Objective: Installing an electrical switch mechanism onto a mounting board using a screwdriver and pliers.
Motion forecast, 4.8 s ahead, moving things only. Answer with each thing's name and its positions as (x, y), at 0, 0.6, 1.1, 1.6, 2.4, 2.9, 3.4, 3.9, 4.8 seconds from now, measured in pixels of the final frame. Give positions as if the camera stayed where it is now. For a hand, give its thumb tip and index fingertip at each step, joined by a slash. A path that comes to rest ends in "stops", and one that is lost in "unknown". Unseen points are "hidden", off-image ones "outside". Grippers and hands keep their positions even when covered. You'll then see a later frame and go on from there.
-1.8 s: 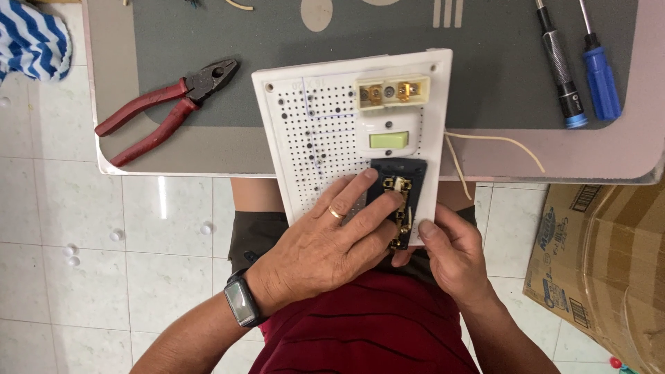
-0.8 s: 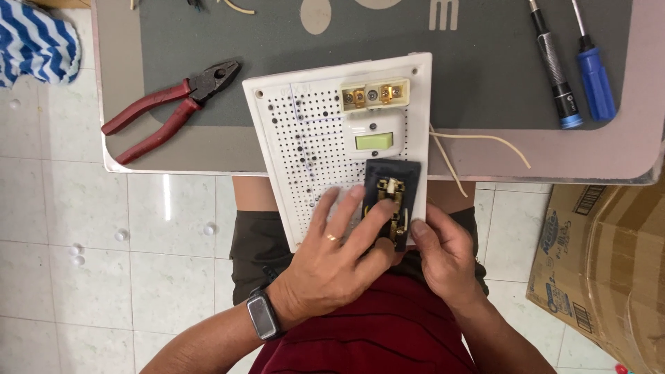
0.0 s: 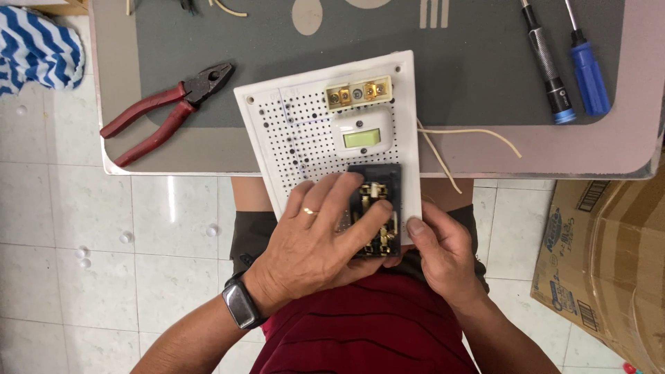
black socket base with brass contacts: (375, 210) (369, 201) (366, 200) (368, 199) (369, 201) (374, 196) stops
left hand: (400, 259)/(383, 206) (389, 245)/(376, 201) (378, 243)/(368, 219) (379, 240)/(370, 217) (389, 243)/(371, 221) (380, 247)/(378, 209) stops
right hand: (413, 221)/(395, 200) (409, 222)/(392, 205) (409, 222)/(393, 203) (410, 222)/(397, 201) (409, 224)/(394, 205) (415, 220)/(395, 204) (414, 220)/(397, 201) (409, 233)/(399, 196) (400, 242)/(398, 202)

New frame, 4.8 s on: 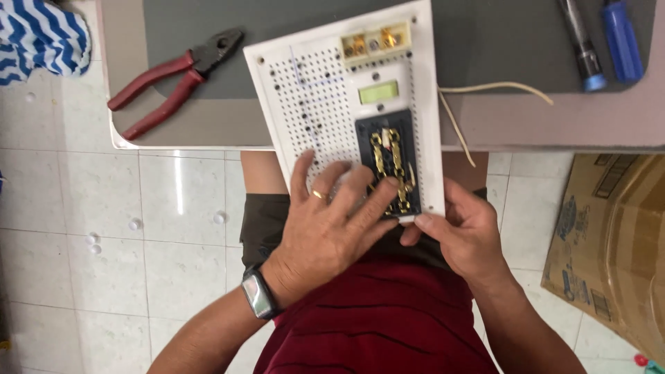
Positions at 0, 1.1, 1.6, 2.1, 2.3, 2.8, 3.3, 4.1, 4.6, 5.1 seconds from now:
white perforated mounting board: (348, 119) (359, 125) (356, 129) (356, 124) (354, 122) (351, 123) (347, 105) (353, 106) (352, 108) (349, 110)
left hand: (400, 217)/(394, 179) (381, 207)/(385, 182) (381, 207)/(388, 187) (386, 206)/(392, 185) (388, 210)/(391, 184) (388, 205)/(389, 187) (413, 216)/(399, 181) (406, 213)/(397, 175) (400, 210)/(398, 175) (376, 216)/(396, 176)
right hand: (418, 217)/(415, 177) (426, 216)/(421, 185) (427, 215)/(418, 187) (427, 214)/(420, 184) (427, 213)/(419, 182) (423, 214)/(417, 181) (427, 210)/(414, 178) (428, 207)/(417, 182) (430, 203)/(419, 179) (411, 309)/(390, 274)

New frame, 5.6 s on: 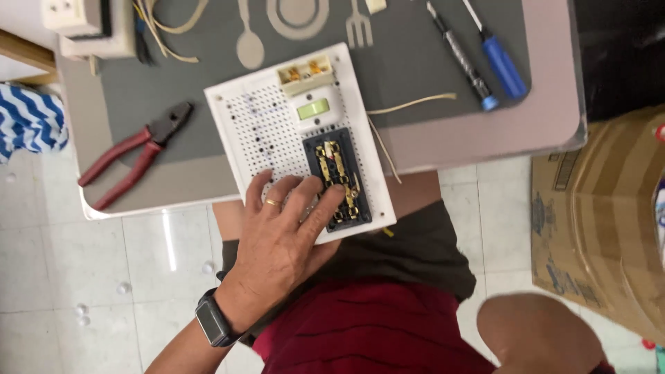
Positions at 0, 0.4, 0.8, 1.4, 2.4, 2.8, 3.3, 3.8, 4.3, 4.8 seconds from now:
white perforated mounting board: (298, 148) (305, 122) (310, 122) (304, 119) (285, 96) (175, 6) (281, 89) (315, 108) stops
black socket base with brass contacts: (338, 180) (343, 150) (343, 149) (338, 144) (284, 86) (279, 91) (273, 97) (351, 133) stops
left hand: (338, 228)/(339, 187) (333, 210)/(344, 158) (349, 211)/(336, 151) (351, 186)/(337, 150) (259, 171)/(277, 61) (156, 96)/outside (255, 186)/(256, 96) (353, 195)/(357, 137) (360, 192)/(344, 137) (359, 193)/(339, 145)
right hand: (601, 330)/(550, 300) (539, 82)/(553, 49) (469, 22)/outside (450, 156)/(452, 139) (516, 160)/(516, 152) (478, 152)/(472, 142) (554, 133)/(548, 121) (573, 49)/(561, 31) (570, 54)/(562, 37) (567, 56)/(557, 44)

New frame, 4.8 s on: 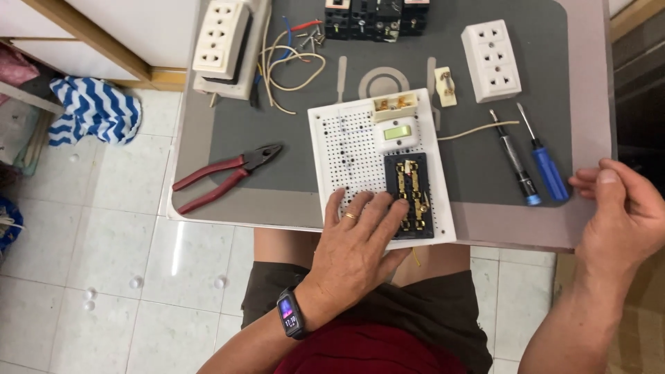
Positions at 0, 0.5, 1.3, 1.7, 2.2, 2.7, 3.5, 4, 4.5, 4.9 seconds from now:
left hand: (407, 248)/(403, 205) (402, 250)/(395, 205) (310, 33)/(310, 32) (295, 45)/(293, 44) (315, 44)/(315, 49) (309, 50)/(297, 52) (274, 98)/(273, 103) (274, 36)/(290, 35) (283, 48)/(274, 48) (311, 40)/(304, 35)
right hand: (606, 173)/(598, 162) (606, 176)/(600, 164) (611, 177)/(606, 164) (618, 184)/(608, 168) (619, 183)/(609, 166) (625, 184)/(615, 168) unknown

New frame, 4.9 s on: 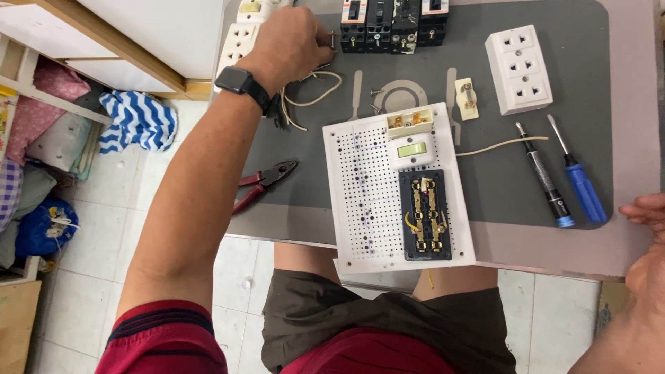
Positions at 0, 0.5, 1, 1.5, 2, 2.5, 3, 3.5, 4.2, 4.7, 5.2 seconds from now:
white perforated mounting board: (397, 186) (397, 186) (397, 186) (397, 186) (397, 186) (400, 171) (397, 175) (396, 178) (392, 179) (400, 176) (400, 176)
black socket base with brass contacts: (425, 215) (425, 215) (425, 215) (425, 215) (425, 215) (437, 209) stops
black and silver screwdriver with blue cap: (542, 175) (542, 175) (542, 175) (542, 175) (542, 175) (542, 175) (542, 175) (542, 175) (542, 175) (542, 175) (556, 184)
small metal screw: (375, 108) (375, 108) (388, 150) (404, 201) (423, 262) (420, 263) (406, 252) (407, 256) (410, 258) (396, 237) (381, 213)
left hand: (331, 50)/(324, 46) (323, 48)/(317, 63) (366, 84)/(348, 99) (325, 136)/(331, 145) (421, 263)/(424, 260) (421, 255)/(420, 248) (403, 238)/(399, 243) (404, 243)/(401, 247) (412, 245)/(403, 254) (383, 262)/(381, 261) (383, 224)/(382, 201)
right hand: outside/(643, 200) outside/(643, 200) outside (557, 222)/(581, 217) (452, 260)/(473, 224) (430, 251)/(451, 214) (426, 255)/(449, 216) (425, 254)/(449, 214) (426, 255)/(450, 213) (578, 212)/(595, 202) (566, 216)/(578, 229)

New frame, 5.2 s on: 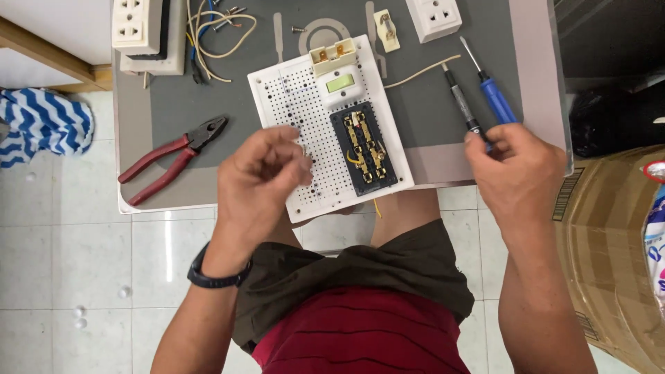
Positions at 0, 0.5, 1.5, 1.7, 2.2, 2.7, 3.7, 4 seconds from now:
black and silver screwdriver with blue cap: (463, 106) (473, 107) (472, 113) (472, 113) (459, 107) (460, 112) (486, 115) (375, 99)
small metal screw: (304, 154) (307, 144) (312, 125) (314, 130) (324, 123) (335, 116) stops
left hand: (307, 163)/(300, 138) (320, 119)/(319, 107) (319, 124)/(319, 116) (319, 128)/(314, 118) (319, 119)/(326, 119) (334, 116)/(336, 123) (385, 191)/(370, 144) (383, 181)/(367, 144)
right hand: (475, 133)/(485, 143) (486, 135)/(495, 124) (484, 142)/(497, 137) (483, 141)/(496, 134) (465, 137)/(474, 130) (468, 142)/(476, 135) (525, 131)/(522, 118) (381, 93)/(382, 82)

